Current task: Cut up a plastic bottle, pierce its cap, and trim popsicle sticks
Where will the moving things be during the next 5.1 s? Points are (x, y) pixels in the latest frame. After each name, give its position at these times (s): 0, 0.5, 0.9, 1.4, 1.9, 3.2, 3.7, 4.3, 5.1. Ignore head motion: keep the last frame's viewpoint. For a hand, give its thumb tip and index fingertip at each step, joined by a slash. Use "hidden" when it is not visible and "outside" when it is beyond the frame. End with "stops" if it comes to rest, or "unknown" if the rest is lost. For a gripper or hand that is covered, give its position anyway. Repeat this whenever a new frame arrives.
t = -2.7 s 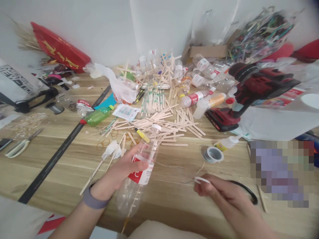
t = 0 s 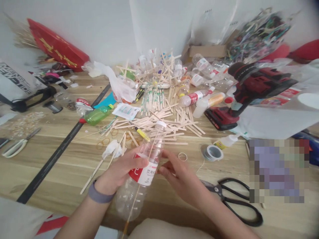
clear plastic bottle toy with red label and stick propeller: (142, 172) (140, 177) (144, 168) (142, 155) (141, 158) (142, 158) (143, 157) stops
white plastic pull ring on a string: (182, 157) (182, 157) (182, 157) (182, 157) (182, 157) (176, 156) (170, 153) (159, 149) (163, 146)
left hand: (151, 161)/(158, 151) (144, 151)/(156, 154) (141, 144)/(156, 149) (131, 141)/(139, 136) (128, 144)/(134, 138) (127, 144)/(134, 138) (128, 143)/(134, 138) (128, 142)/(135, 137) (131, 140)/(137, 137)
right hand: (163, 167)/(158, 155) (171, 154)/(171, 163) (164, 156)/(165, 163) (163, 192)/(164, 205) (165, 187)/(171, 202) (171, 189)/(174, 203) (173, 190)/(173, 207) (172, 192)/(173, 204) (172, 192)/(171, 209)

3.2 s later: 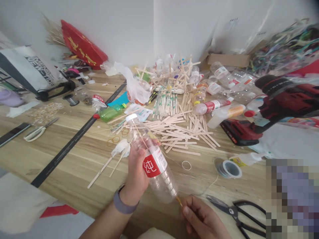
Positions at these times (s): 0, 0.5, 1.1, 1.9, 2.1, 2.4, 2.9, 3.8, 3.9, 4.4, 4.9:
clear plastic bottle toy with red label and stick propeller: (154, 163) (155, 162) (155, 162) (155, 159) (156, 160) (162, 163) (154, 166) (149, 177) (149, 179) (145, 178) (145, 178)
white plastic pull ring on a string: (186, 165) (179, 161) (168, 155) (173, 152) (174, 151) (176, 150) (195, 165) (214, 194) (209, 186) (223, 195) (220, 187)
left hand: (143, 147)/(148, 141) (144, 146)/(149, 141) (144, 145)/(149, 140) (146, 142)/(151, 140) (149, 141)/(153, 140) (165, 141)/(169, 143) (161, 145)/(164, 144) (160, 157)/(163, 154) (160, 158)/(163, 155) (157, 157)/(158, 156) (156, 156)/(157, 155)
right hand: (182, 202)/(182, 217) (183, 203)/(180, 221) (183, 205)/(180, 218) (183, 206)/(178, 223) unknown

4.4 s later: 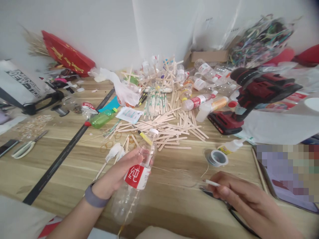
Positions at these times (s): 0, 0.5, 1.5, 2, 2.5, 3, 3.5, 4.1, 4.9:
clear plastic bottle toy with red label and stick propeller: (137, 177) (136, 177) (137, 179) (130, 176) (135, 178) (140, 180) (142, 183) (130, 177) (141, 185)
white plastic pull ring on a string: (213, 183) (211, 176) (284, 202) (250, 192) (220, 184) (194, 176) (180, 172) (226, 179) hidden
left hand: (145, 155)/(149, 155) (145, 155)/(148, 154) (147, 156)/(149, 156) (138, 153)/(142, 153) (145, 155)/(147, 156) (150, 157)/(154, 157) (152, 158)/(156, 159) (138, 153)/(143, 154) (150, 161)/(155, 159)
right hand: (214, 184)/(216, 200) (213, 182)/(212, 191) (286, 202)/(281, 223) unknown

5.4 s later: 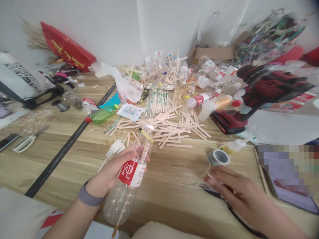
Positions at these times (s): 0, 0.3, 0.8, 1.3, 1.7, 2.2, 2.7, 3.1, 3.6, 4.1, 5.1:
clear plastic bottle toy with red label and stick propeller: (132, 174) (135, 174) (140, 177) (143, 180) (144, 180) (139, 175) (133, 176) (142, 151) (147, 155) stops
white plastic pull ring on a string: hidden (220, 181) (188, 174) (186, 154) (186, 158) (217, 175) (187, 170) (165, 145) stops
left hand: (138, 151)/(144, 151) (143, 152)/(147, 152) (150, 154)/(154, 154) (154, 158)/(158, 156) (154, 158)/(157, 155) (147, 152)/(151, 152) (126, 143)/(154, 147) (131, 134)/(142, 134) (135, 142)/(138, 135) (133, 140)/(137, 134) (135, 135)/(144, 133)
right hand: (209, 177)/(212, 190) (211, 182)/(213, 191) (184, 175)/(187, 183) (184, 154)/(180, 165) (186, 156)/(175, 152) (218, 172)/(208, 182) (184, 168)/(187, 180) (200, 166)/(195, 161) (176, 189)/(182, 202) (175, 189)/(175, 206) (176, 212)/(179, 213)

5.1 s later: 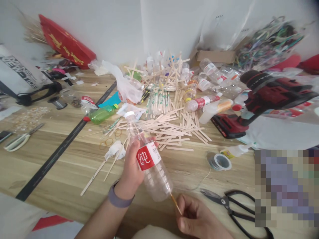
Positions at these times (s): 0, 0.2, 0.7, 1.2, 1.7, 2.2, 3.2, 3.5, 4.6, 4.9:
clear plastic bottle toy with red label and stick propeller: (149, 157) (148, 156) (151, 157) (157, 168) (143, 168) (132, 170) (138, 175) (141, 177) (136, 175) (136, 179)
white plastic pull ring on a string: (162, 147) (162, 147) (169, 152) (176, 158) (203, 168) (261, 184) (210, 177) (188, 172) (198, 180) (209, 186)
left hand: (138, 138)/(145, 136) (138, 137)/(145, 135) (143, 136)/(151, 135) (162, 147)/(166, 144) (150, 146)/(155, 148) (138, 148)/(144, 150) (146, 153)/(151, 155) (149, 154)/(154, 157) (143, 150)/(150, 154) (143, 155)/(150, 157)
right hand: (179, 220)/(181, 219) (177, 204)/(175, 221) (174, 218)/(176, 225) (178, 162)/(177, 162) (207, 165)/(207, 181) (267, 181)/(268, 199) (215, 175)/(215, 193) (192, 170)/(195, 188) (200, 178)/(203, 200) (214, 186)/(218, 207)

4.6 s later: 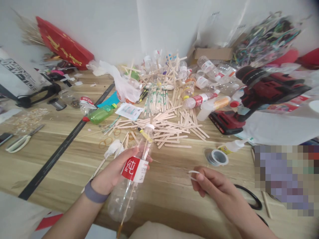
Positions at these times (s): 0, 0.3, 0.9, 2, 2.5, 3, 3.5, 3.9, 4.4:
clear plastic bottle toy with red label and stick propeller: (134, 171) (134, 175) (141, 182) (140, 180) (126, 168) (125, 173) (118, 185) (123, 180) (170, 158)
white plastic pull ring on a string: (194, 175) (205, 180) (191, 156) (258, 215) hidden hidden hidden (205, 158) (205, 157)
left hand: (140, 148)/(148, 151) (140, 152)/(148, 154) (152, 159)/(158, 158) (149, 155)/(154, 159) (132, 147)/(142, 150) (131, 149)/(140, 150) (109, 160)/(141, 156) (110, 150)/(144, 146) (160, 142)/(163, 139)
right hand: (196, 173)/(199, 193) (209, 179)/(214, 200) (192, 161)/(189, 165) (277, 215)/(257, 223) unknown

